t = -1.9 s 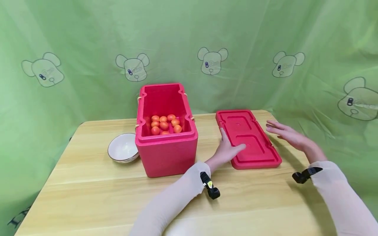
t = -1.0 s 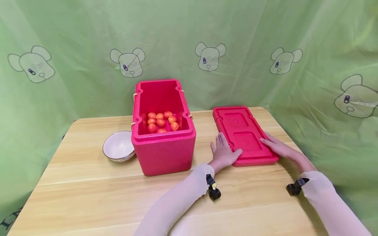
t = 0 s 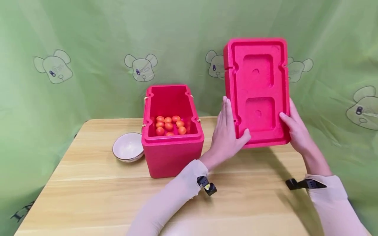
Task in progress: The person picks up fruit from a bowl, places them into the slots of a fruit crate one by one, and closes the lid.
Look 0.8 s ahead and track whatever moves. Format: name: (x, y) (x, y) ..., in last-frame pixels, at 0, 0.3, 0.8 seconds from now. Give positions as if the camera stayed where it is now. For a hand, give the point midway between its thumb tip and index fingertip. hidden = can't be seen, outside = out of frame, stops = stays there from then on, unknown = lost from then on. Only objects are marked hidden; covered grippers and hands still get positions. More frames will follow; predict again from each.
red foam crate lid: (258, 92) (251, 77) hidden
left hand: (247, 115) (235, 107) unknown
right hand: (289, 104) (282, 94) unknown

